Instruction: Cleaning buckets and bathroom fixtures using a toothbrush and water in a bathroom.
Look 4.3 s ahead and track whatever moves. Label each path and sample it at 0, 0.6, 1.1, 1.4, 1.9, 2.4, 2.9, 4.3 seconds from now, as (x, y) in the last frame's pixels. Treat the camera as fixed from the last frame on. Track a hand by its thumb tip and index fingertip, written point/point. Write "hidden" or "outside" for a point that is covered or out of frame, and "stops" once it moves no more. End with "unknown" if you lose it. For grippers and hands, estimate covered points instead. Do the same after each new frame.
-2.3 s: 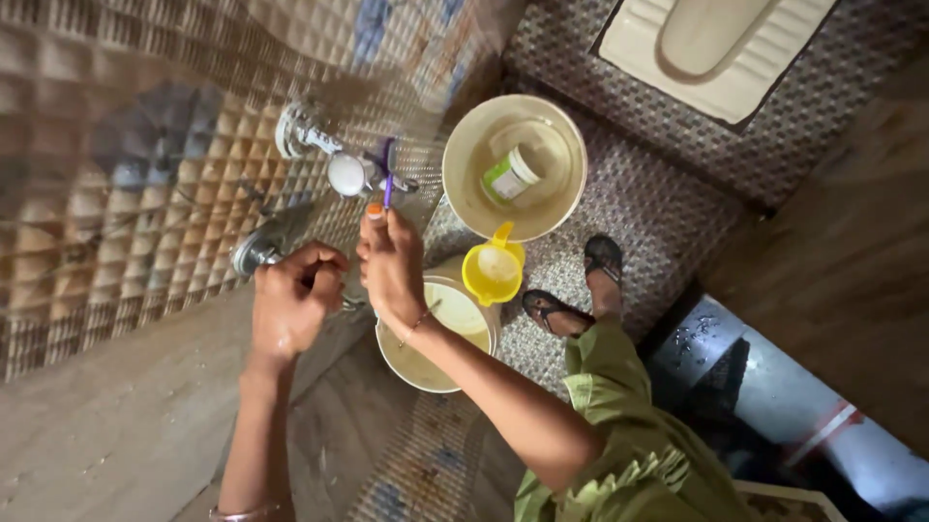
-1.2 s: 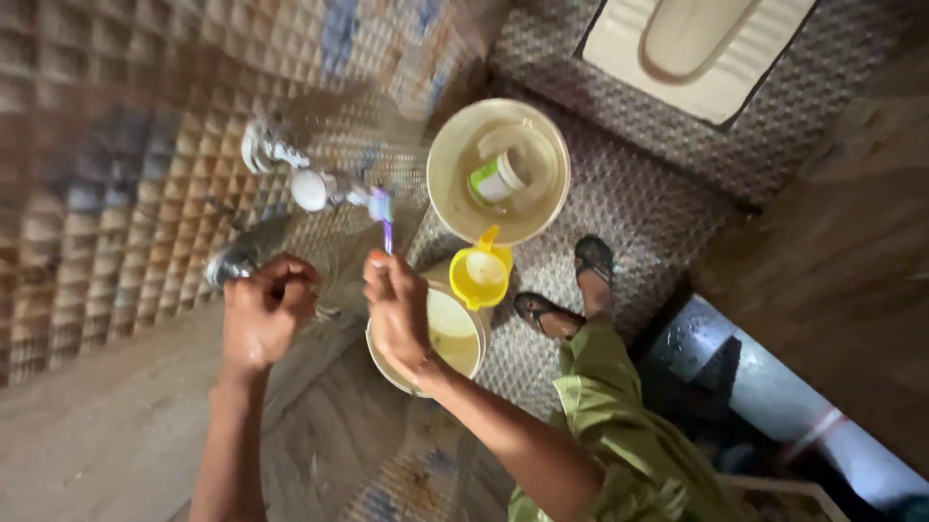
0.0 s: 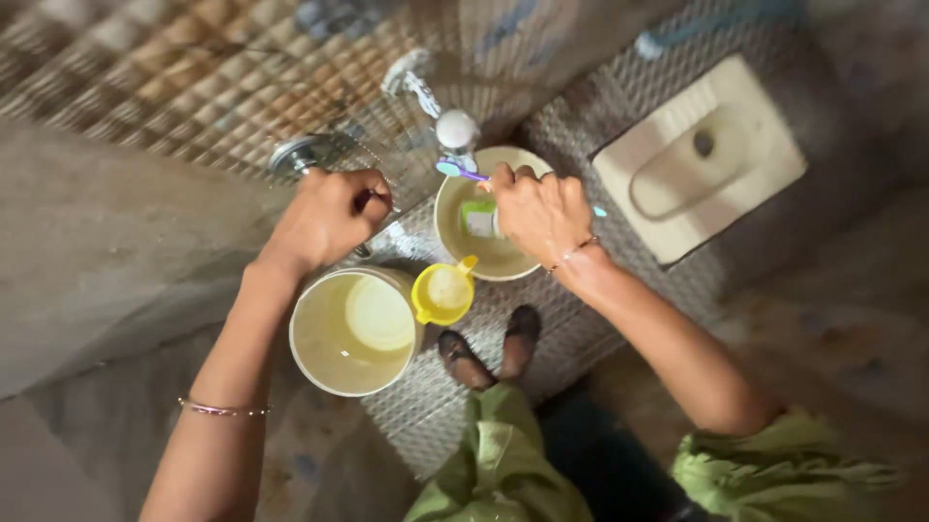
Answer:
purple and teal toothbrush: (501, 184) (501, 169) (479, 175) (490, 250) (467, 185) (447, 186) (454, 182) (451, 209)
left hand: (374, 203)/(384, 200) (378, 194)/(376, 194) (362, 187)/(370, 185) (349, 177)/(363, 178) (336, 171)/(352, 172) (348, 177)/(358, 170) (347, 187)/(357, 178) (347, 181)/(362, 180)
right hand: (495, 183)/(516, 189) (499, 164)/(518, 176) (479, 170)/(497, 182) (473, 243)/(473, 235) (470, 181)/(466, 193) (448, 165)/(448, 187) (458, 144)/(449, 164) (451, 219)/(444, 204)

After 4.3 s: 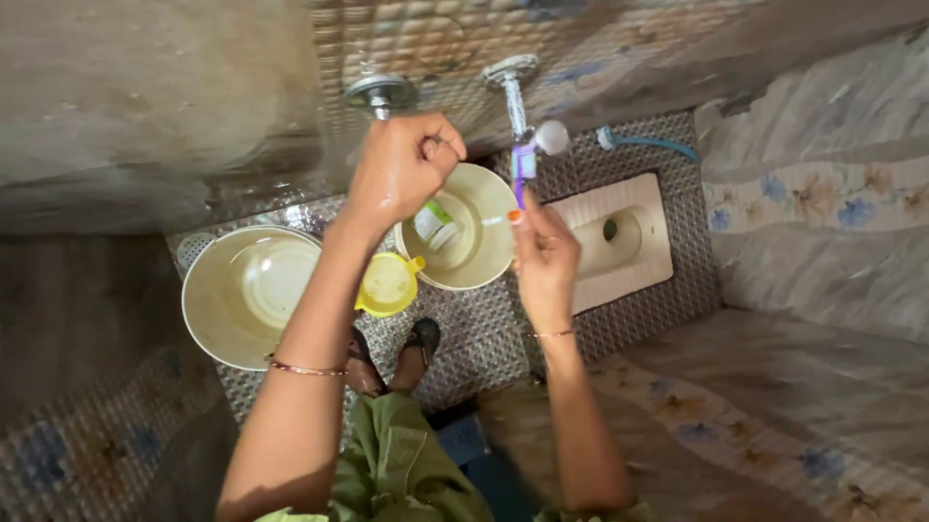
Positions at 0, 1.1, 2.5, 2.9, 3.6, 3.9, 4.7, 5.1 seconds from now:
purple and teal toothbrush: (520, 206) (478, 230) (522, 209) (522, 200) (552, 175) (574, 157) (578, 96) (574, 76)
left hand: (448, 146)/(458, 151) (497, 186)/(540, 110) (467, 190)/(460, 181) (462, 192)/(456, 184) (463, 188)/(456, 182) (465, 184)/(454, 175) (450, 165)/(445, 165) (440, 157)/(439, 146)
right hand: (519, 215)/(511, 199) (493, 212)/(477, 233) (512, 211)/(499, 221) (516, 203)/(490, 215) (553, 180)/(538, 195) (573, 164)/(562, 172) (557, 110)/(593, 100) (545, 104)/(610, 91)

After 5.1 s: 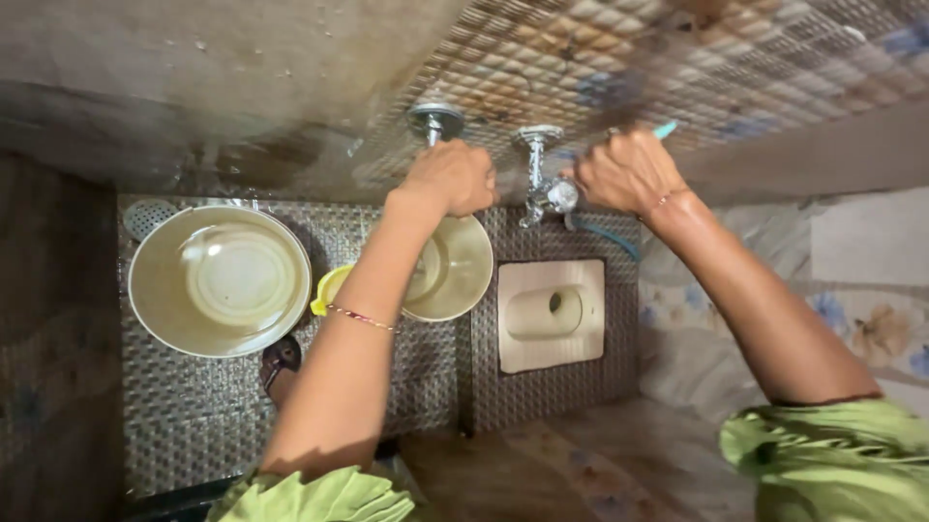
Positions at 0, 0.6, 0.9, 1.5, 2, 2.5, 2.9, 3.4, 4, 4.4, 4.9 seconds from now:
purple and teal toothbrush: (602, 160) (618, 175) (598, 229) (582, 197) (572, 198) (561, 176) (586, 203) (595, 213) (609, 211) (606, 210) (600, 213)
left hand: (489, 188)/(486, 180) (481, 185)/(473, 182) (477, 184)/(466, 190) (483, 185)/(471, 186) (482, 178)/(471, 180) (487, 172)/(472, 176) (486, 173)/(473, 180) (490, 168)/(474, 176) (497, 178)/(479, 186) (498, 187)/(483, 191) (495, 159)/(478, 173)
right hand: (576, 173)/(625, 177) (586, 178)/(616, 186) (597, 219)/(607, 230) (579, 201)/(587, 207) (570, 201)/(576, 208) (552, 186)/(564, 188) (569, 213)/(590, 215) (591, 208)/(599, 224) (601, 207)/(608, 223) (600, 210)/(607, 227) (598, 211)/(602, 231)

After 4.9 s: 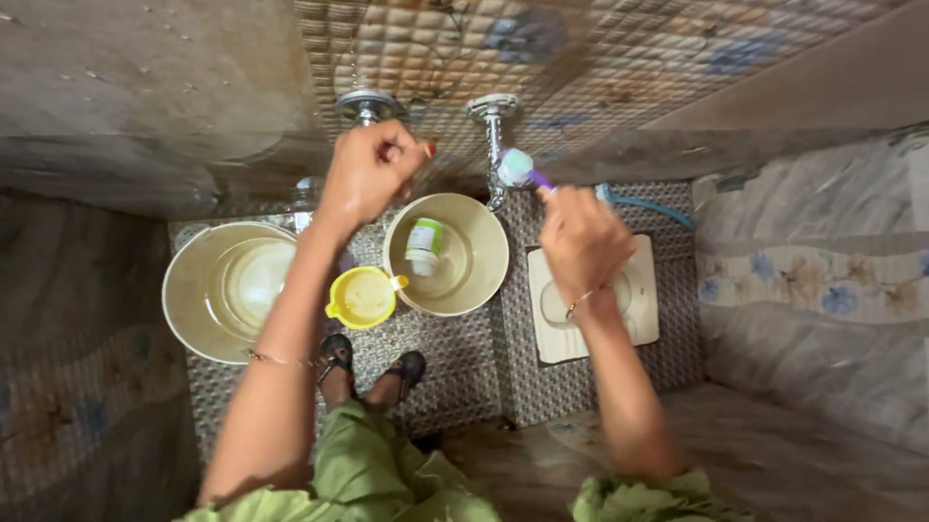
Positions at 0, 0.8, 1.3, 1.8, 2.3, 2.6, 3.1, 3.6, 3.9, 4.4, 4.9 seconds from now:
purple and teal toothbrush: (557, 194) (567, 189) (567, 200) (556, 205) (573, 192) (564, 201) (543, 231) (542, 217) (517, 223) (491, 236) (526, 189)
left hand: (426, 153)/(412, 170) (347, 185)/(366, 184) (310, 194)/(316, 204) (432, 178)/(401, 186) (441, 161)/(415, 176) (447, 177)/(419, 185) (442, 183)/(414, 192) (439, 187)/(412, 197) (436, 187)/(406, 197) (429, 193)/(408, 196) (430, 196)/(403, 202)
right hand: (555, 193)/(563, 214) (560, 194)/(564, 209) (560, 199)/(570, 213) (552, 198)/(561, 212) (564, 202)/(570, 221) (560, 206)/(566, 224) (548, 220)/(552, 234) (533, 223)/(527, 227) (512, 233)/(489, 241) (493, 239)/(472, 241) (531, 196)/(522, 209)

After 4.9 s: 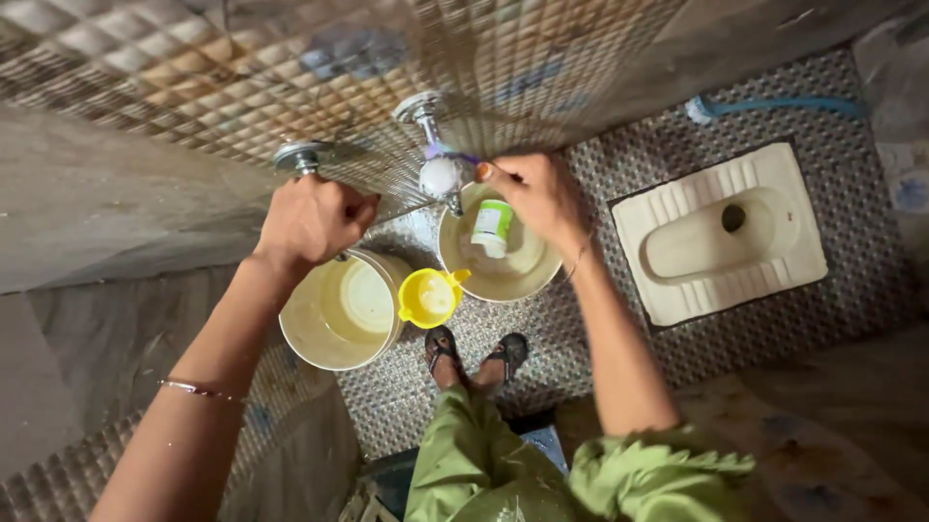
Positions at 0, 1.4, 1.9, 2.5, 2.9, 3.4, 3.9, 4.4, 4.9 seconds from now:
purple and teal toothbrush: (480, 164) (438, 121) (494, 121) (474, 141) (462, 138) (457, 146) (444, 150) (432, 137) (461, 133)
left hand: (371, 204)/(353, 216) (361, 201)/(349, 215) (363, 195)/(350, 212) (367, 194)/(347, 216) (367, 197)/(351, 210) (368, 193)/(354, 207) (372, 189)/(357, 207) (372, 186)/(361, 201) (364, 186)/(360, 198)
right hand: (483, 171)/(487, 184) (455, 115)/(444, 113) (484, 125)/(479, 121) (474, 145)/(465, 149) (464, 136)/(459, 140) (455, 161)/(445, 155) (435, 159)/(429, 149) (427, 148)/(423, 137) (450, 144)/(447, 134)

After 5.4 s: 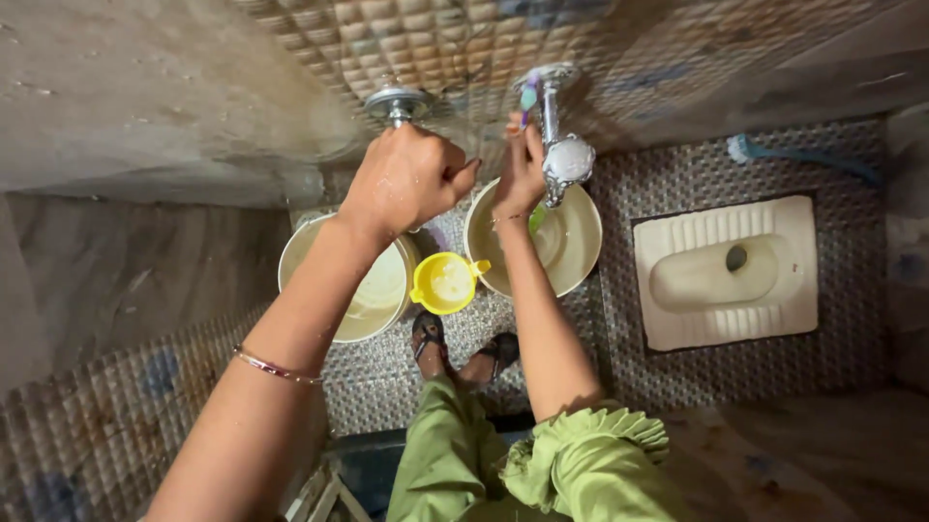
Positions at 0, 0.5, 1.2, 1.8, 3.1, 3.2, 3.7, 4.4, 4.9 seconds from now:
purple and teal toothbrush: (524, 126) (520, 132) (618, 125) (588, 112) (539, 85) (538, 110) (488, 118) (596, 128) (608, 136)
left hand: (469, 165)/(447, 179) (470, 165)/(444, 181) (460, 171)/(439, 185) (453, 170)/(433, 186) (425, 165)/(413, 161) (423, 171)/(414, 162) (405, 171)/(408, 161) (408, 169)/(411, 158) (416, 160)/(417, 150)
right hand: (518, 134)/(515, 120) (523, 130)/(524, 117) (607, 122)/(615, 110) (574, 118)/(580, 106) (534, 99)/(552, 91) (539, 128)/(557, 107) (467, 124)/(494, 123) (609, 140)/(628, 145) (621, 150)/(629, 163)

